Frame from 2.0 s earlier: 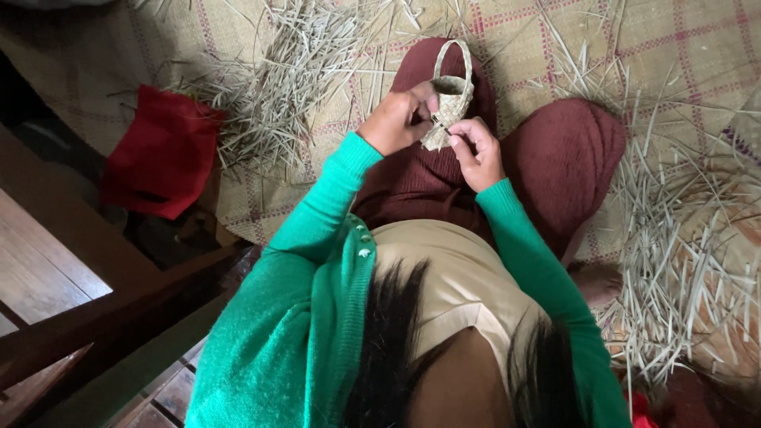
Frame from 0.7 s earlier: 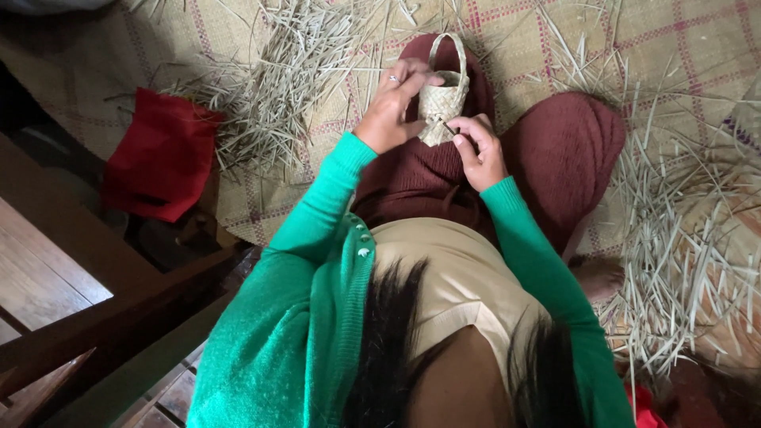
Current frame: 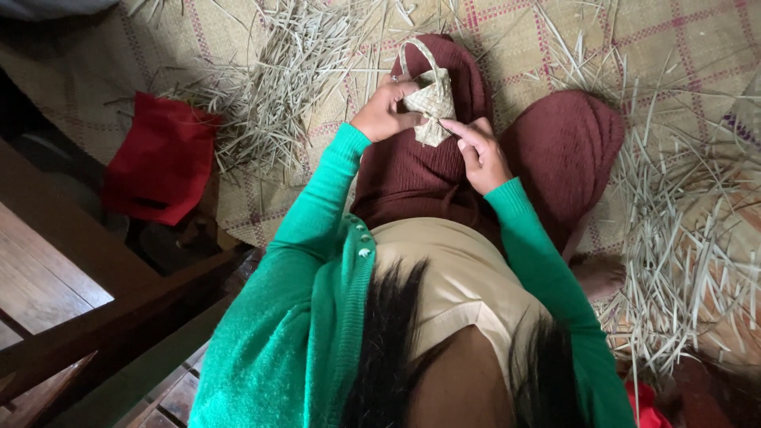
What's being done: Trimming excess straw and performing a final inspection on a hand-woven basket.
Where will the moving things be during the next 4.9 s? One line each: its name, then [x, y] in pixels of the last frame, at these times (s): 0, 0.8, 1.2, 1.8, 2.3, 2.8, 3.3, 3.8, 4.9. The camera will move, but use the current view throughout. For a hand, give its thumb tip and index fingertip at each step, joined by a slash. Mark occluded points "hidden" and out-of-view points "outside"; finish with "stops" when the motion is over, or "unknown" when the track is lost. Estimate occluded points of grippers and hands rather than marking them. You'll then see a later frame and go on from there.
small woven straw basket with handle: [433, 106] [412, 114] [420, 113] [427, 108] [426, 112] stops
small dark-handled blade tool: hidden hidden [482, 150] [462, 133] [461, 136] hidden hidden hidden hidden
left hand: [421, 123]/[425, 97] [413, 129]/[405, 120] [414, 124]/[408, 119] [418, 103]/[427, 81] [427, 123]/[413, 113] [428, 115]/[405, 110] [425, 113]/[401, 116] [422, 128]/[411, 116] [418, 127]/[415, 114]
right hand: [463, 146]/[443, 123] [457, 151]/[438, 132] [451, 141]/[472, 152] [443, 132]/[446, 132] [445, 133]/[447, 130] [454, 143]/[441, 130] [460, 147]/[444, 131] [454, 144]/[437, 133] [451, 141]/[442, 134]

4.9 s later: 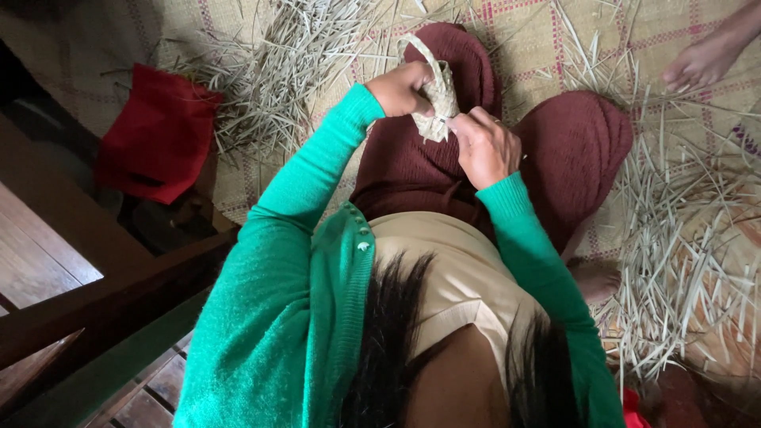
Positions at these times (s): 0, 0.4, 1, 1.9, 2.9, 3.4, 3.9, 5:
small woven straw basket with handle: [438, 102] [438, 104] [437, 104] [431, 77] [440, 74] [435, 78] stops
small dark-handled blade tool: hidden [468, 134] [469, 135] hidden [457, 120] stops
left hand: [428, 115]/[425, 102] [429, 114]/[427, 106] [424, 118]/[432, 111] [430, 101]/[435, 96] [419, 86]/[419, 86] [417, 96]/[419, 93] [421, 101]/[423, 101] [417, 102]/[417, 99]
right hand: [463, 131]/[454, 124] [453, 129]/[453, 128] [450, 131]/[448, 127] [437, 113]/[438, 103] [442, 112]/[441, 105] [447, 110]/[447, 106] [446, 113]/[446, 110] [440, 114]/[446, 114]

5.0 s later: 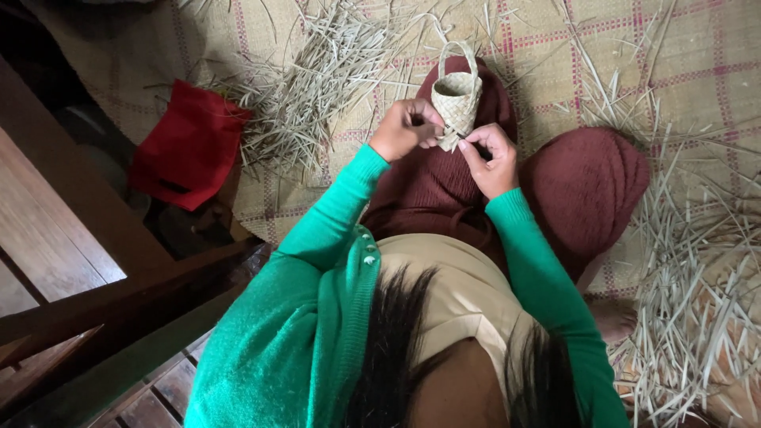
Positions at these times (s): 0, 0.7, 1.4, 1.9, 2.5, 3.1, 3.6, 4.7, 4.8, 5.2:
small woven straw basket with handle: [455, 107] [459, 108] [453, 108] [442, 109] [437, 105] [435, 108] [440, 128] [427, 110] [434, 107] [433, 106]
small dark-handled blade tool: [479, 149] [479, 148] [472, 152] [465, 158] [455, 154] [457, 150] hidden [507, 149] [497, 141] [475, 133]
left hand: [439, 129]/[439, 127] [443, 128]/[445, 126] [440, 128]/[442, 120] [440, 139]/[433, 130] [428, 127]/[423, 114] [429, 129]/[414, 74] [430, 139]/[441, 121] [418, 124]/[419, 107] [420, 123]/[426, 104] [428, 131]/[416, 118]
right hand: [459, 141]/[466, 141] [463, 141]/[470, 142] [451, 144]/[459, 145] [447, 151]/[448, 144] [441, 150]/[439, 139] [448, 150]/[438, 135] [459, 159]/[448, 146] [488, 142]/[496, 118] [472, 136]/[479, 126] [451, 120]/[459, 122]

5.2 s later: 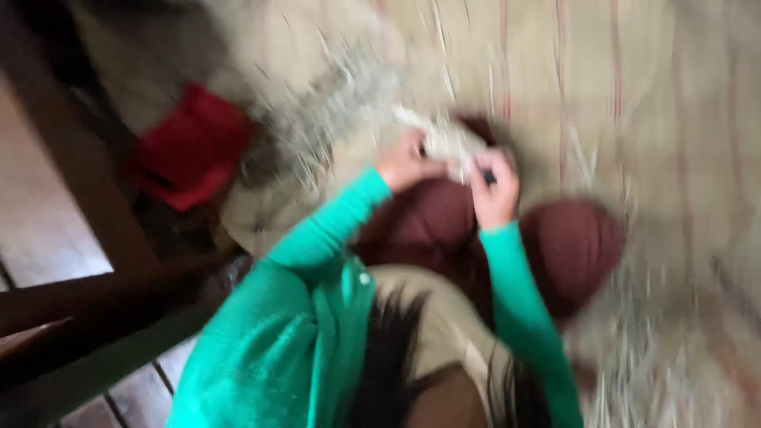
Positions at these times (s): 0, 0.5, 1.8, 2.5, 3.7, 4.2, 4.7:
small woven straw basket with handle: [454, 145] [432, 154] [448, 178] [439, 179] [450, 176] [473, 185] [473, 177]
small dark-handled blade tool: [487, 176] hidden [492, 197] [480, 203] [482, 209] [481, 215] [480, 219]
left hand: [447, 165]/[436, 152] [427, 173]/[412, 157] [443, 197]/[428, 183] [449, 200]/[430, 185] [451, 202]/[429, 187] [477, 215]/[459, 190] [470, 175]/[469, 153]
right hand: [468, 160]/[475, 164] [478, 152]/[480, 150] [469, 192]/[476, 191] [454, 196]/[458, 194] [459, 202]/[464, 205] [518, 188]/[479, 183] [510, 188]/[480, 183]

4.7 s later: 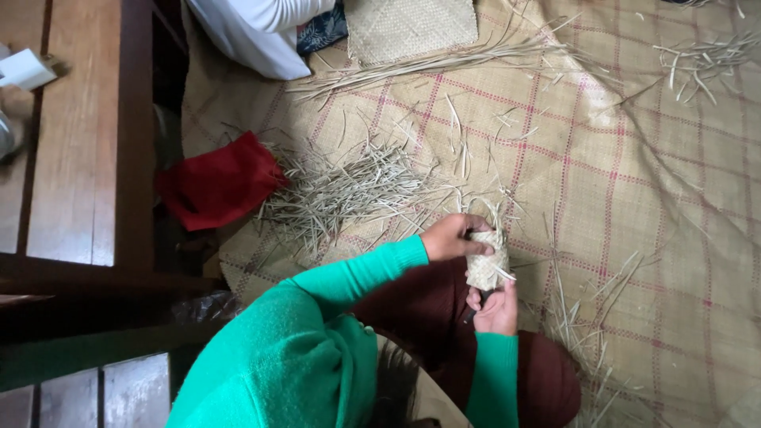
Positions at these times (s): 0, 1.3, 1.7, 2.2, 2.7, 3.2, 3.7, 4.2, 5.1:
small woven straw basket with handle: [487, 259] [515, 240] [549, 261] [526, 296] [548, 202] [544, 172] [579, 258] [570, 300] [564, 303]
small dark-handled blade tool: [483, 298] [487, 294] [520, 311] [524, 318] [527, 324] [520, 335] [522, 309] [523, 322] [574, 335]
left hand: [489, 254]/[490, 238] [521, 234]/[534, 199] [543, 205]/[554, 162] [535, 247]/[536, 258] [575, 172]/[588, 178] [579, 155]/[583, 152] [616, 221]/[623, 231] [620, 288]/[626, 298] [552, 255]/[559, 251]
right hand: [516, 278]/[490, 267] [533, 279]/[516, 254] [567, 299]/[553, 274] [543, 311]/[545, 284] [543, 317]/[536, 307] [535, 317]/[533, 308] [559, 322]/[542, 290] [552, 332]/[576, 301] [540, 327]/[595, 321]

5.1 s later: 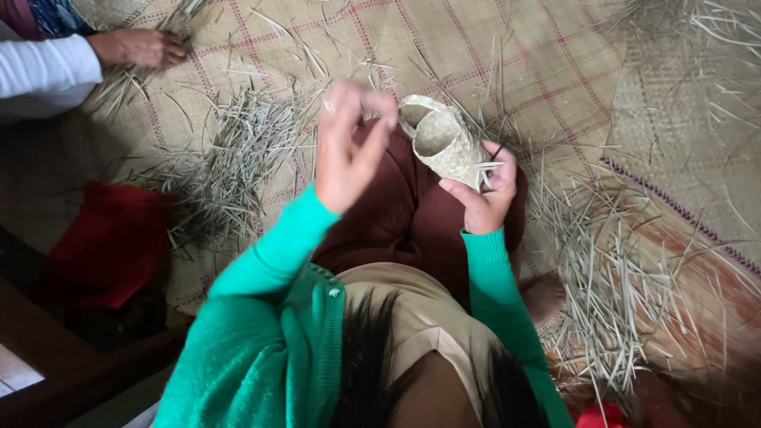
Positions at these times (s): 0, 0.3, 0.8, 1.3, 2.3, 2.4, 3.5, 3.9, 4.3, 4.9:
small woven straw basket with handle: [452, 149] [453, 154] [429, 137] [429, 143] [442, 146] [441, 146] [385, 222] [381, 221] stops
small dark-handled blade tool: [475, 172] [492, 165] [483, 176] [473, 175] [474, 187] [475, 188] [420, 196] [415, 201] [415, 205] [411, 209]
left hand: [389, 127]/[390, 120] [417, 157]/[427, 138] [404, 149]/[408, 142] [422, 165]/[426, 155] [438, 190]/[437, 172] [435, 192]/[437, 171] [393, 203]/[386, 197] [393, 210]/[393, 193] [390, 214]/[392, 199] [382, 209]/[387, 201]
right hand: [446, 186]/[486, 145] [431, 183]/[484, 149] [448, 191]/[479, 144] [436, 168]/[452, 159] [446, 174]/[458, 180] [447, 174]/[460, 180] [400, 199]/[405, 184] [391, 206]/[394, 204] [393, 213]/[397, 209] [391, 217]/[391, 212]

